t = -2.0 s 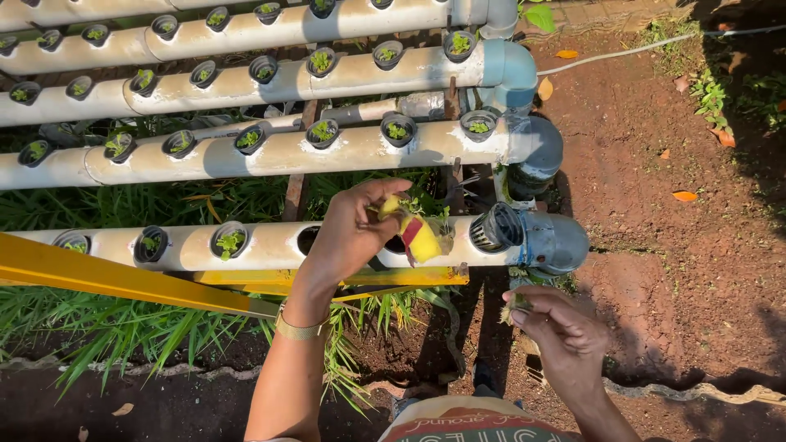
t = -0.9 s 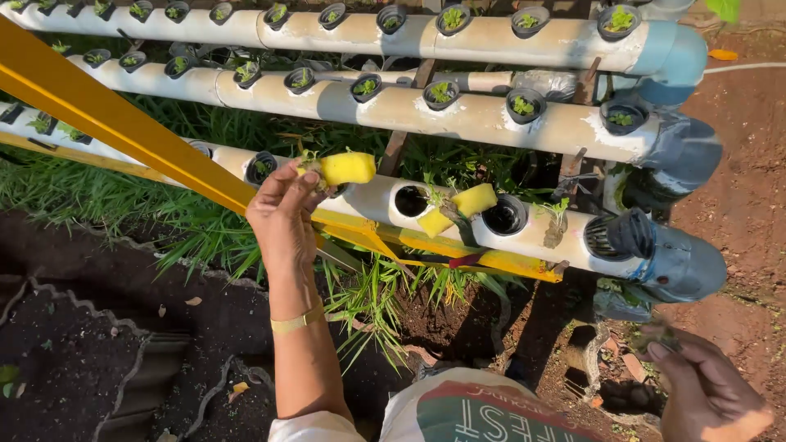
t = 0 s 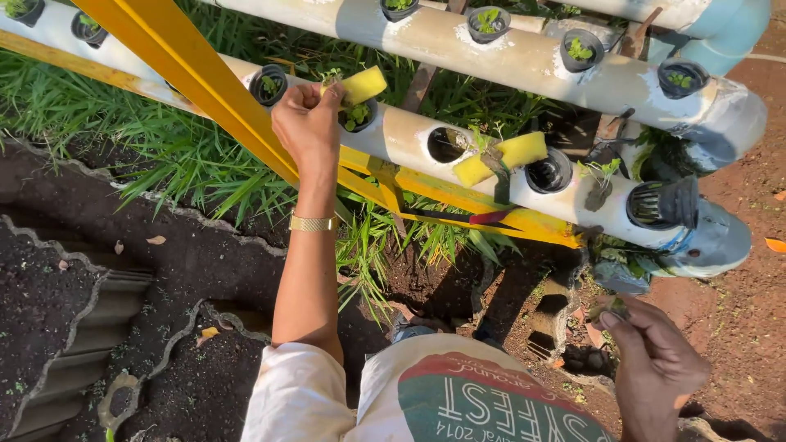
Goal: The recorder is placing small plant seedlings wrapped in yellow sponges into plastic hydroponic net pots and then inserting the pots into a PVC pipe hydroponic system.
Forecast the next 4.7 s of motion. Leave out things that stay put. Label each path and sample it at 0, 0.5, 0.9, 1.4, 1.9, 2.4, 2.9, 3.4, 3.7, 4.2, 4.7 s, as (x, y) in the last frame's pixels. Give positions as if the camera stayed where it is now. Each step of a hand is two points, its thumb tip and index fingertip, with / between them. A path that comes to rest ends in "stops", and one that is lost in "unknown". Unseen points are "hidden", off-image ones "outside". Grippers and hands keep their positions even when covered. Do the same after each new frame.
yellow sponge strip with seedling and green wick: (499, 158) (499, 158) (499, 158) (511, 157) (517, 160) (536, 169) (535, 170) (545, 178) (533, 177) (536, 165) (543, 182)
small seedling plug: (609, 309) (584, 300) (569, 236) hidden hidden hidden hidden hidden hidden hidden hidden
left hand: (331, 83)/(324, 94) (331, 104)/(304, 98) (489, 180)/(462, 157) (488, 172)/(473, 158) (497, 172)/(489, 165) (510, 179)/(504, 165) (518, 192)/(512, 169) (508, 204)/(510, 177) (509, 198)/(512, 166) (505, 183)/(501, 163) (515, 200)/(512, 179)
right hand: (612, 318)/(612, 307) (590, 307)/(589, 294) (564, 247)/(566, 236) (518, 184)/(523, 172) (523, 187)/(527, 174) (541, 197)/(551, 176) (539, 202)/(548, 182) (532, 219)/(545, 186) (527, 216)/(539, 185) (543, 224)/(559, 198) (545, 223)/(566, 199)

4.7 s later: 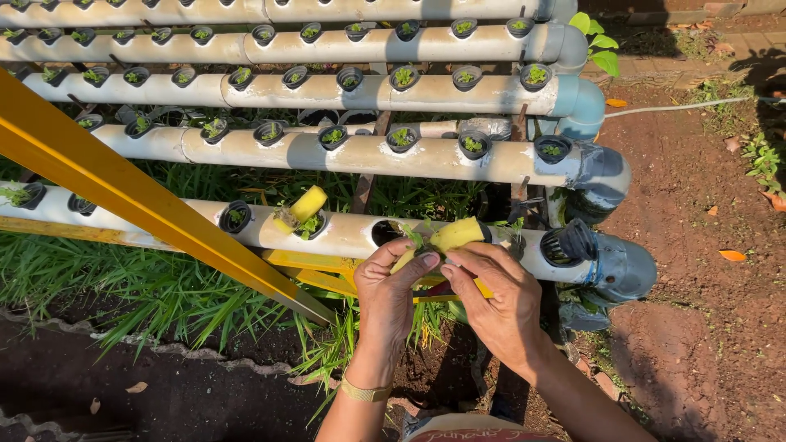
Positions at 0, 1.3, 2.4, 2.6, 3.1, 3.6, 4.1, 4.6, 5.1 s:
yellow sponge strip with seedling and green wick: (442, 239) (438, 271) (425, 272) (437, 270) (442, 288) (434, 283) (444, 291) (434, 286) (437, 280)
left hand: (430, 258)/(423, 242) (434, 280)/(431, 253) (429, 275)/(392, 225) (410, 290)/(369, 227) (426, 289)/(408, 242) (413, 291)/(398, 251) (434, 309)/(402, 263) (429, 297)/(419, 276) (427, 299)/(419, 264)
right hand: (452, 269)/(458, 248) (451, 293)/(442, 263) (443, 288)/(434, 261) (456, 283)/(447, 253) (451, 301)/(442, 274) (455, 290)/(445, 270) (448, 303)/(453, 277) (446, 306)/(450, 276) (444, 294)/(439, 274)

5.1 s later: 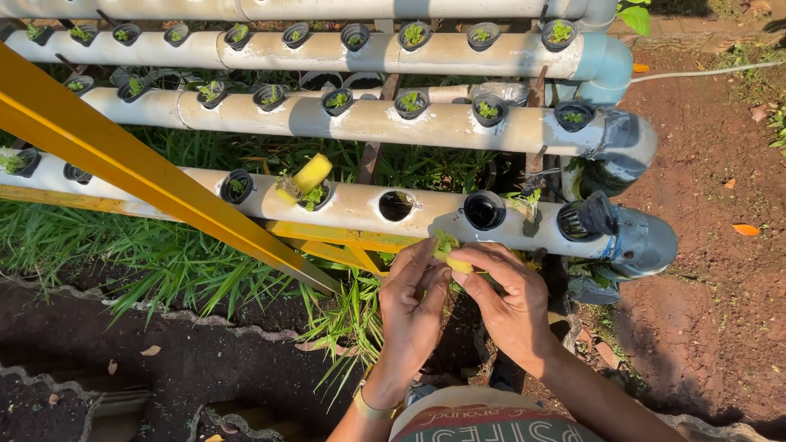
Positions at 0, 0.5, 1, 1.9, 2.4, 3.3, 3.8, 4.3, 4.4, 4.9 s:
yellow sponge strip with seedling and green wick: (453, 258) (463, 247) (481, 269) (670, 227) (517, 248) (454, 281) (442, 291) (489, 232) (486, 231) (460, 251)
black plastic net pot: (588, 216) (588, 216) (588, 216) (598, 231) (480, 274) (435, 301) (422, 289) (443, 252) (441, 254) (421, 257)
left hand: (443, 277)/(434, 240) (456, 271)/(451, 255) (479, 292)/(466, 278) (548, 271)/(543, 204) (488, 314)/(451, 236) (436, 350)/(426, 250) (434, 344)/(419, 243) (437, 289)/(426, 261) (430, 282)/(429, 268) (405, 306)/(407, 298)
right hand: (461, 272)/(456, 251) (477, 259)/(473, 234) (486, 292)/(488, 261) (674, 255)/(698, 213) (526, 272)/(538, 228) (471, 299)/(465, 261) (455, 312)/(443, 275) (505, 243)/(509, 233) (504, 242)/(508, 232) (479, 263)/(476, 233)

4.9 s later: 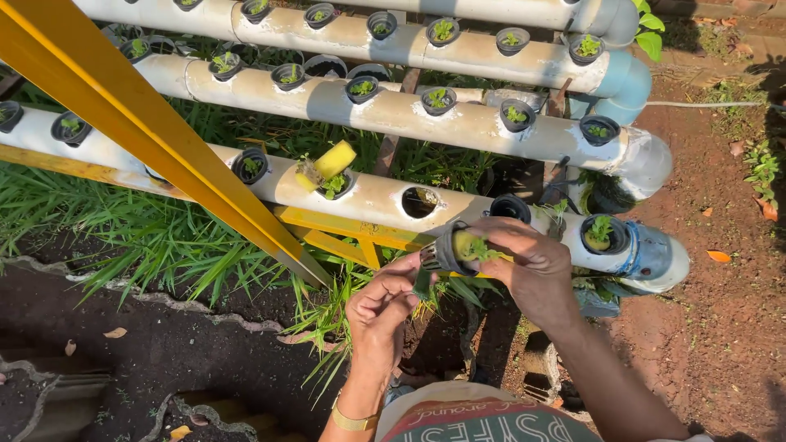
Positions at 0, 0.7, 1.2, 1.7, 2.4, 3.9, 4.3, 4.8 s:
yellow sponge strip with seedling and green wick: (469, 247) (428, 278) (434, 294) (434, 290) (433, 280) (422, 289) (450, 282) (451, 273)
black plastic net pot: (451, 249) (429, 280) (432, 295) (443, 288) (442, 278) (423, 288) (453, 280) (453, 271)
left hand: (408, 299)/(413, 290) (427, 310)/(422, 256) (424, 315)/(424, 276) (422, 320)/(417, 277) (419, 308)/(415, 280) (421, 305)/(443, 304) (433, 302)/(453, 278) (426, 303)/(443, 277)
right hand: (487, 260)/(489, 230) (445, 293)/(436, 269) (445, 312)/(438, 289) (463, 297)/(447, 281) (466, 275)/(454, 275) (437, 326)/(430, 291) (469, 306)/(464, 280) (475, 297)/(466, 274)

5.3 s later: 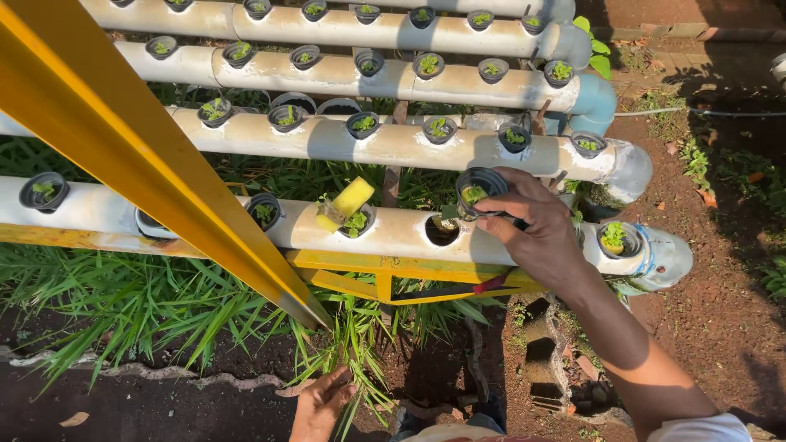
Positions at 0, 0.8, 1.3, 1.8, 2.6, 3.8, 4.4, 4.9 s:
yellow sponge strip with seedling: (348, 201) (348, 201) (313, 199) (360, 241) (521, 278) (622, 260) (574, 269) (581, 256)
yellow sponge strip with seedling and green wick: (474, 195) hidden hidden hidden (400, 220) stops
black plastic net pot: (480, 193) (426, 214) stops
left hand: (351, 392)/(349, 366) (323, 240)/(309, 230) (319, 212)/(309, 221) (342, 263)/(322, 246) (440, 318)/(427, 289) (500, 312)/(497, 296) (483, 308)/(478, 299) (493, 307)/(488, 291)
right hand: (481, 224)/(479, 204) (413, 202)/(406, 183) (346, 184)/(343, 168) (393, 244)/(387, 220) (458, 313)/(454, 298) (518, 306)/(522, 294) (516, 300)/(516, 292) (524, 297)/(521, 288)

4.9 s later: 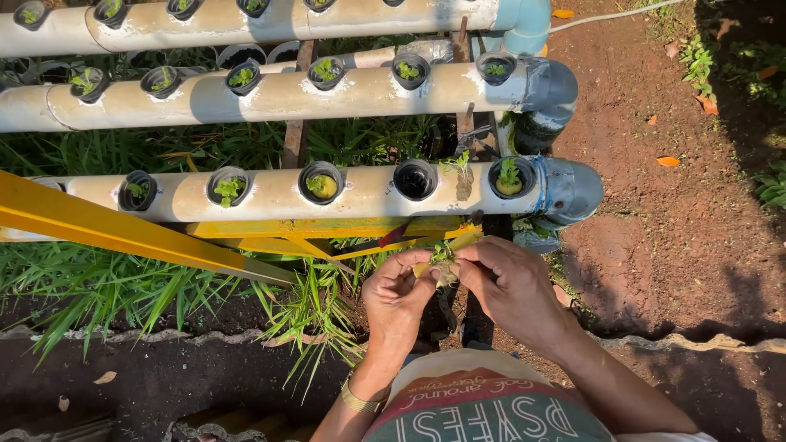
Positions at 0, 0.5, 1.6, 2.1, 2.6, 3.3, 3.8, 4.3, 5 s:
yellow sponge strip with seedling: (447, 252) (465, 259) (454, 256) (352, 305) (224, 434) (339, 342) (354, 338) (326, 335) (332, 319)
dark red wick strip: (393, 236) (393, 236) (393, 236) (393, 236) (393, 236) (393, 236) (393, 236) (393, 236) (332, 318)
left hand: (436, 274)/(431, 257) (461, 281)/(457, 258) (456, 286)/(447, 245) (337, 326)/(330, 312) outside (325, 361)/(317, 354) (337, 355)/(331, 340) (311, 353)/(305, 344) (331, 335)/(325, 316)
right hand: (458, 267)/(456, 257) (471, 269)/(479, 257) (467, 266)/(469, 243) (394, 325)/(377, 296) (461, 332)/(462, 323) (401, 331)/(395, 315) (508, 221)/(504, 211) (436, 251)/(425, 239) (354, 319)/(347, 305)

